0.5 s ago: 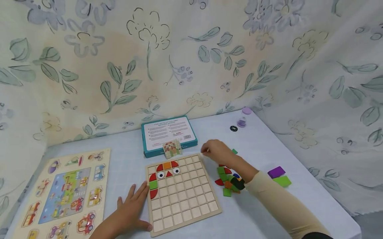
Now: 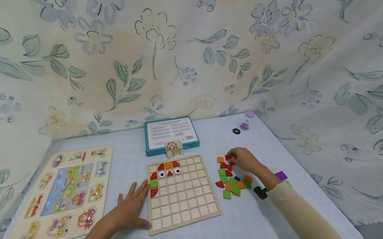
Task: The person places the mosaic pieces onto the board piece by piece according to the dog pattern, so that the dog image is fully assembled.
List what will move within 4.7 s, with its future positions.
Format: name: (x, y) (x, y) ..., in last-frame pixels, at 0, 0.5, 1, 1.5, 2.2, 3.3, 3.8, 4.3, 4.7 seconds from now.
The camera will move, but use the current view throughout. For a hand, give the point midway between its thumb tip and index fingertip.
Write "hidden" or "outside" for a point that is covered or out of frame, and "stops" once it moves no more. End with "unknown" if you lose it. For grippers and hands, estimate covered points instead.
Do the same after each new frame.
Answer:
red quarter-circle tile: (228, 157) (203, 162) (178, 178) (177, 178) (177, 178) (177, 178) (177, 178) (177, 178) hidden
red quarter-circle tile: (233, 162) (233, 162) (233, 162) (233, 162) (219, 159) (177, 185) stops
red quarter-circle tile: (223, 166) (223, 166) (223, 166) (223, 166) (223, 166) (223, 166) (221, 163) (175, 173) (161, 179)
right hand: (229, 159) (203, 161) (177, 177) (193, 167) (217, 166) (189, 174) (222, 167) (178, 173) (162, 179)

